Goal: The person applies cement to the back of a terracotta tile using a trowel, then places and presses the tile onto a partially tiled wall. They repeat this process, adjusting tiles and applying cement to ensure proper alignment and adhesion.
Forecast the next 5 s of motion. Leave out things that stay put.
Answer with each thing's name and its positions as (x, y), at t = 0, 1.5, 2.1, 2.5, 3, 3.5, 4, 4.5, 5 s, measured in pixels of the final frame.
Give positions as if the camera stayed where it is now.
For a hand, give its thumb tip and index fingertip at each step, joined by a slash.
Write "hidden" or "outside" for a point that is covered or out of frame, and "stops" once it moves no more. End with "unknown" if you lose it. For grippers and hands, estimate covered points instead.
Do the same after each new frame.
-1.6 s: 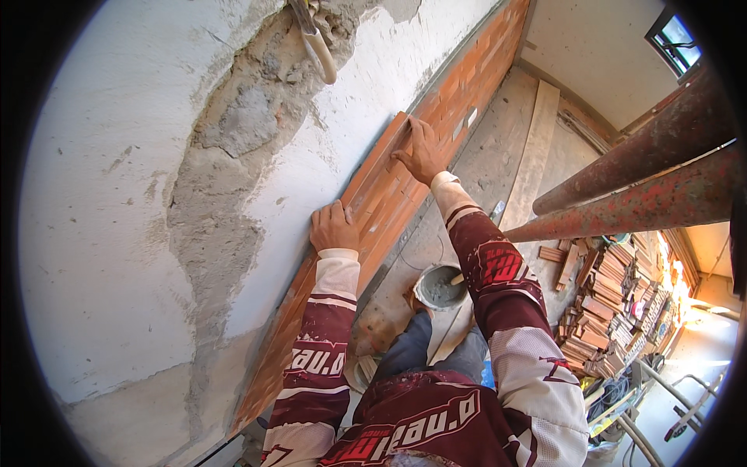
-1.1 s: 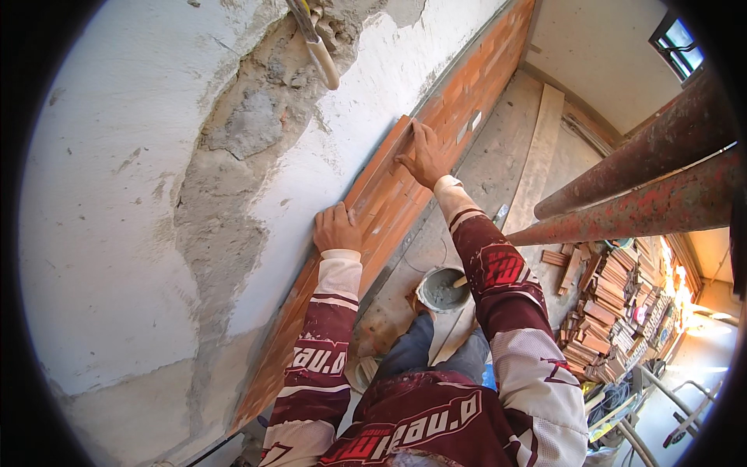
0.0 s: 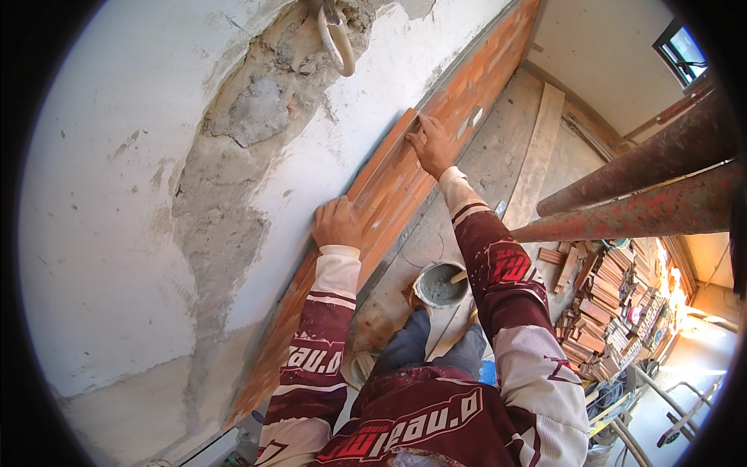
long terracotta tile: (384, 155) (380, 151) (379, 150) (379, 150) (378, 151) (381, 152) (379, 152) (382, 149) (354, 173)
right hand: (409, 135)/(418, 113) (501, 333)/(507, 326) (510, 349)/(516, 344) (510, 340)/(516, 334) (515, 349)/(521, 344) (513, 342)/(519, 337) (514, 343)/(521, 338) (510, 334)/(516, 328) (461, 302)/(461, 294)

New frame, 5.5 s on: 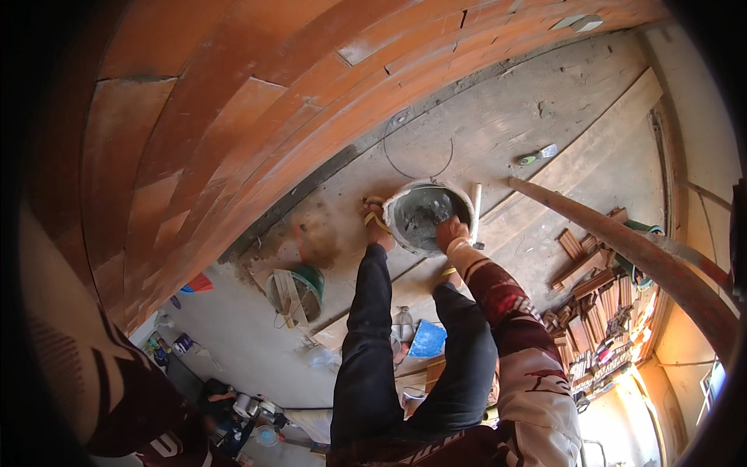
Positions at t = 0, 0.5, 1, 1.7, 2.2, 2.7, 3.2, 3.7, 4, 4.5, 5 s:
wooden-handled trowel: (439, 218) (442, 206) (428, 220) (429, 242) (444, 262) (459, 290) (483, 358) hidden hidden hidden hidden
left hand: (377, 147)/(354, 140) (395, 164)/(376, 161) (398, 166)/(381, 167) (374, 141)/(350, 154) unknown
right hand: (442, 235)/(442, 228) (441, 220)/(447, 219) (437, 230)/(437, 235) (435, 259)/(439, 254) (460, 289)/(466, 272) (479, 321)/(486, 302) (509, 399)/(517, 372) unknown

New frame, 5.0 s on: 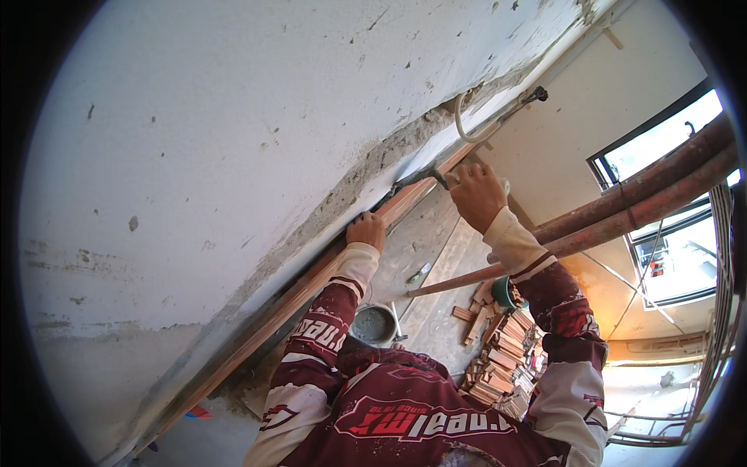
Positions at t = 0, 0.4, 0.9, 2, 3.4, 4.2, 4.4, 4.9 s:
right hand: (462, 191)/(457, 180) (458, 194)/(455, 184) (452, 191)/(453, 185) (448, 194)/(448, 187) (446, 197)/(447, 191) (451, 196)/(451, 190) (456, 193)/(456, 188) (461, 207)/(458, 204)

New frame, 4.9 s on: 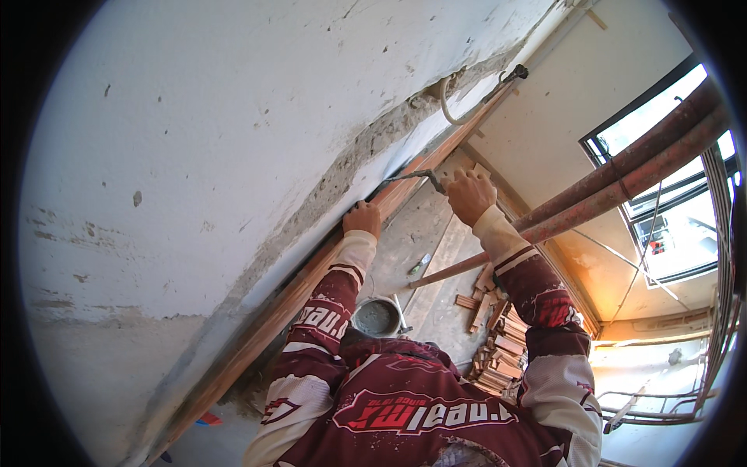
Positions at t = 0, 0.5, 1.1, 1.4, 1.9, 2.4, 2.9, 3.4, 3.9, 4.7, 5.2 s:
wooden-handled trowel: (420, 174) (414, 181) (421, 171) (423, 171) (423, 173) (425, 190) (426, 284) (391, 338) (381, 330) (391, 326) (391, 326)
left hand: (369, 212)/(366, 208) (369, 212)/(365, 208) (369, 212)/(366, 208) (370, 213)/(365, 209) (368, 211)/(365, 209) (367, 210)/(364, 210) (369, 211)/(359, 212) (364, 225)/(361, 212) (379, 335)/(378, 322) (369, 347)/(362, 338) (345, 335)/(338, 325)
right hand: (454, 190)/(451, 188) (448, 199)/(443, 194) (451, 188)/(451, 182) (453, 189)/(452, 182) (454, 192)/(450, 184) (443, 223)/(446, 218) (429, 311)/(431, 312) (385, 352)/(390, 349) (379, 340)/(382, 338) (435, 166)/(431, 174) (433, 170)/(433, 175)

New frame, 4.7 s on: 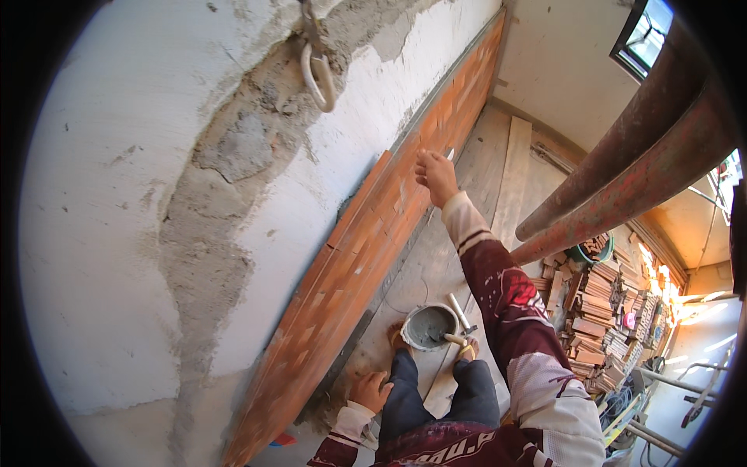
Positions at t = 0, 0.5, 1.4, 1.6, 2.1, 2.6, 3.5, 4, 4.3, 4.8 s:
left hand: (391, 384)/(384, 373) (363, 373)/(358, 362) (345, 358)/(343, 347) (335, 325)/(333, 312) (341, 262)/(340, 240) (334, 260)/(333, 240) (336, 261)/(336, 240) (335, 261)/(334, 238) (335, 262)/(332, 238) (335, 280)/(334, 259)
right hand: (422, 151)/(421, 162) (423, 155)/(424, 163) (410, 158)/(411, 164) (407, 189)/(410, 193) (442, 315)/(443, 317) (444, 321)/(446, 321) (445, 333)/(447, 332) (461, 343)/(464, 342) (474, 359)/(477, 362) (477, 362)/(483, 357)

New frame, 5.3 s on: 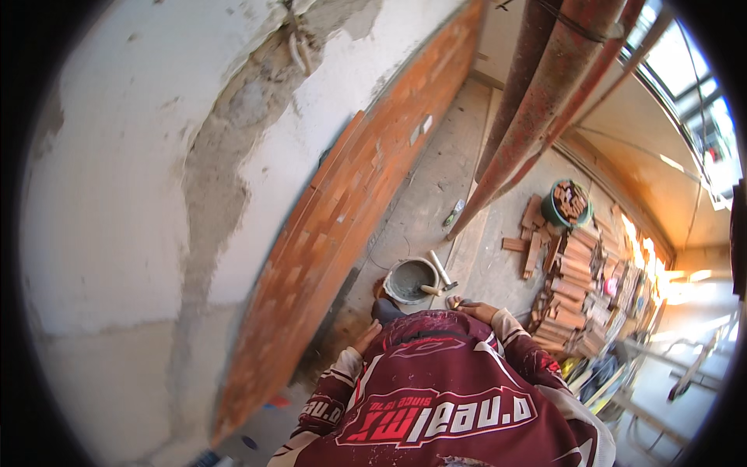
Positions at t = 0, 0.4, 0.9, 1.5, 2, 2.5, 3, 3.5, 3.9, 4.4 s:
left hand: (379, 325)/(377, 320) (423, 379)/(424, 372) (425, 413)/(425, 417) (416, 424)/(420, 424) (367, 425)/(370, 424) (376, 424)/(379, 425) (341, 386)/(343, 387) (354, 335)/(350, 333) (324, 232)/(318, 217) (325, 212)/(320, 192)
right hand: (460, 309)/(458, 306) (491, 319)/(497, 315) (461, 279)/(463, 271) (313, 232)/(303, 200) (288, 295)/(266, 272) (420, 336)/(422, 322) (455, 317)/(460, 305) (419, 249)/(421, 241) (378, 168)/(382, 159) (355, 164)/(352, 152)

